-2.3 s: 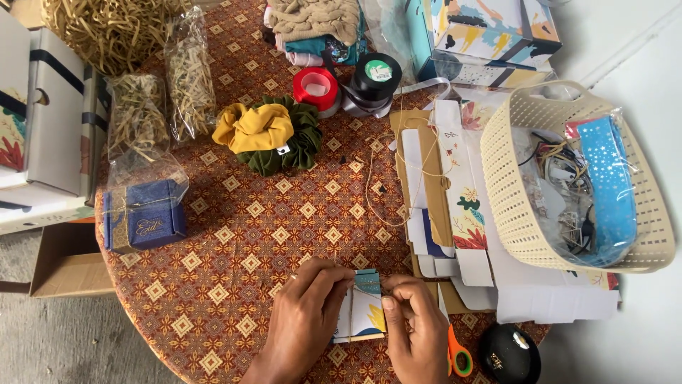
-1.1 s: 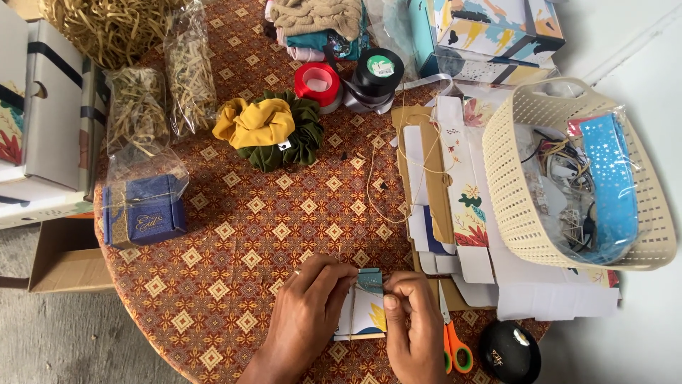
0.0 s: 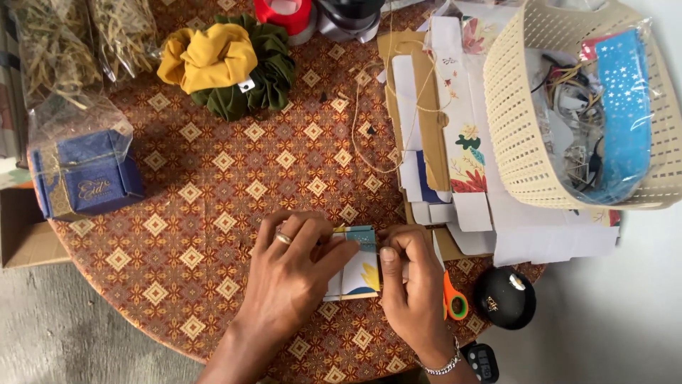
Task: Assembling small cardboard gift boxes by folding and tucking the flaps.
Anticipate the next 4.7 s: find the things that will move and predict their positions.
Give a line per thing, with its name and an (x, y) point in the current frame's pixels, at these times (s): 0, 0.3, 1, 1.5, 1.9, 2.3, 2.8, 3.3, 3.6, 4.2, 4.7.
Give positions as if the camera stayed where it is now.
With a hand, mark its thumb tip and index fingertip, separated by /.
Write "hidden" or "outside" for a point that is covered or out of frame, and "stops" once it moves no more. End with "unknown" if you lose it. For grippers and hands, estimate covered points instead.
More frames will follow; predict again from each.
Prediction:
left hand: (345, 244)/(350, 241) (341, 250)/(349, 241) (343, 241)/(343, 231) (334, 243)/(349, 227) (336, 241)/(359, 242) (347, 244)/(356, 244) (360, 246)/(359, 248) (353, 240)/(355, 248) stops
right hand: (390, 249)/(388, 255) (388, 251)/(386, 256) (390, 247)/(388, 248) (390, 245)/(389, 250) (392, 242)/(391, 245) (398, 240)/(390, 241) (394, 248)/(393, 257) (383, 243)/(381, 239) (384, 236)/(385, 233) (384, 239)/(373, 236) (374, 250)/(362, 244)

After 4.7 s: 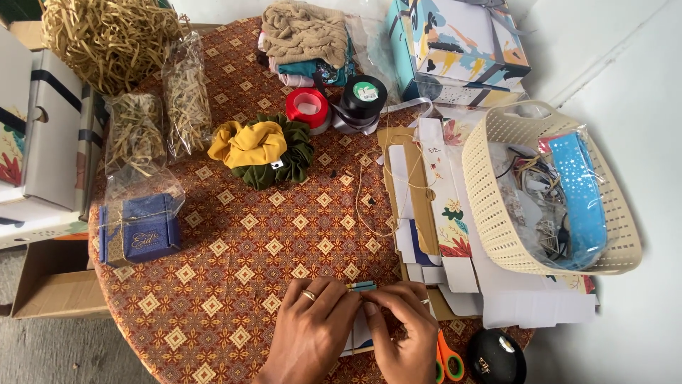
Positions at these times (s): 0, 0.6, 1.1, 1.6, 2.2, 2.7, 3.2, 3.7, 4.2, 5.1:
left hand: (357, 293)/(356, 299) (354, 297)/(354, 297) (353, 298)/(349, 295) (346, 297)/(353, 300) (348, 297)/(350, 299) (350, 296)/(352, 294) (344, 293)/(348, 278) (341, 285)/(346, 273) (348, 281)/(345, 267) (343, 300)/(343, 303)
right hand: (373, 301)/(363, 296) (366, 299)/(362, 300) (367, 299)/(362, 300) (367, 307)/(358, 305) (354, 304)/(354, 297) (356, 302)/(355, 297) (368, 298)/(366, 302) stops

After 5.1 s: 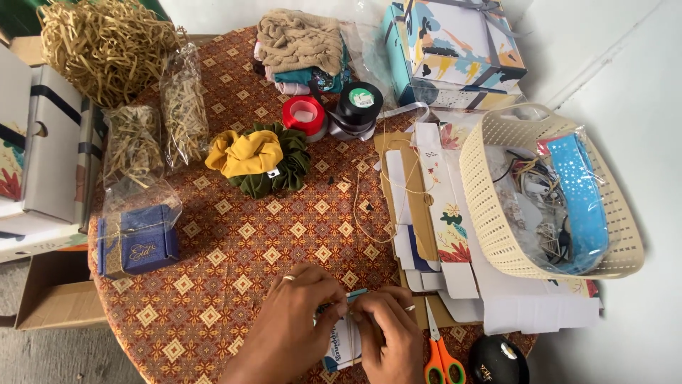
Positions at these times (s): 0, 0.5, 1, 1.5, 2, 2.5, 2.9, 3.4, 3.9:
left hand: (338, 309)/(339, 312) (351, 316)/(355, 306) (350, 313)/(349, 300) (352, 310)/(356, 300) (347, 312)/(351, 294) (351, 310)/(353, 307) (351, 311)/(350, 307) (339, 308)/(341, 310) (354, 315)/(352, 307)

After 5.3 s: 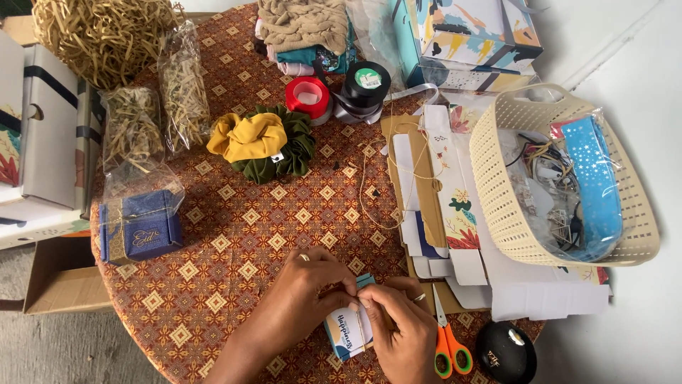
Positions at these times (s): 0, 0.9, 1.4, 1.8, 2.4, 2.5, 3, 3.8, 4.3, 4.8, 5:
left hand: (358, 302)/(356, 293) (353, 300)/(353, 296) (351, 302)/(351, 298) (352, 300)/(354, 293) (348, 296)/(349, 281) (349, 300)/(350, 281) (336, 302)/(352, 273) (350, 299)/(349, 274) (354, 301)/(349, 295) (353, 291)/(348, 294) (352, 293)/(346, 295)

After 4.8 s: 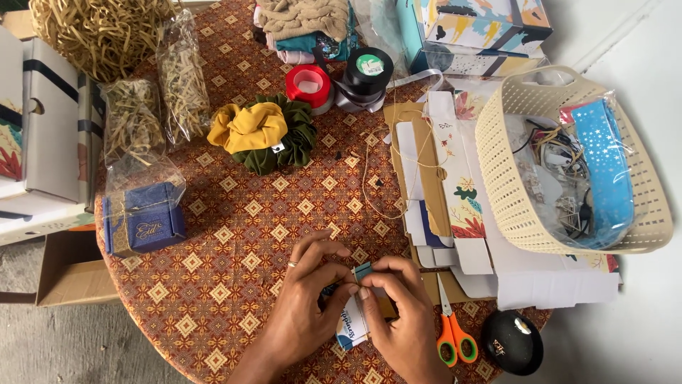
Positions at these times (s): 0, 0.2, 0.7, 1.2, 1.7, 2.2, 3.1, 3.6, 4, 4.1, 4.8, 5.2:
left hand: (355, 281)/(351, 284) (355, 283)/(349, 286) (350, 284)/(349, 294) (350, 282)/(351, 289) (347, 284)/(348, 286) (348, 286)/(350, 290) (348, 287)/(353, 288) (350, 289)/(355, 287) (346, 286)/(347, 281) (345, 286)/(346, 284) (334, 290)/(337, 277) (332, 289)/(335, 282)
right hand: (365, 288)/(365, 285) (363, 291)/(363, 285) (365, 289)/(363, 284) (365, 286)/(367, 283) (364, 288)/(366, 288) (362, 294)/(361, 292) (361, 293)/(363, 290) (364, 290)/(363, 288) (365, 291)/(363, 287) (368, 291)/(363, 287) (373, 299)/(370, 292) (372, 301)/(368, 294)

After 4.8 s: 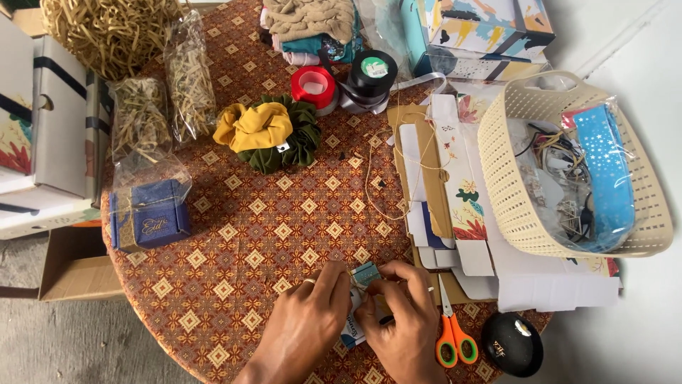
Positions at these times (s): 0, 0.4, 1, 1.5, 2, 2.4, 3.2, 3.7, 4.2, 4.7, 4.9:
left hand: (336, 289)/(340, 276) (334, 288)/(337, 281) (348, 306)/(351, 285) (347, 307)/(354, 284) (346, 304)/(353, 283) (344, 311)/(347, 287) (351, 308)/(355, 287) (352, 305)/(358, 289) (358, 321)/(361, 291) (341, 306)/(337, 283) (349, 307)/(351, 281)
right hand: (375, 298)/(373, 291) (375, 301)/(371, 293) (374, 300)/(369, 297) (367, 293)/(366, 293) (362, 305)/(352, 297) (373, 296)/(370, 289) (370, 288)/(369, 291) (372, 291)/(370, 292) (372, 289)/(370, 285) (374, 295)/(369, 289) (375, 293)/(363, 289)

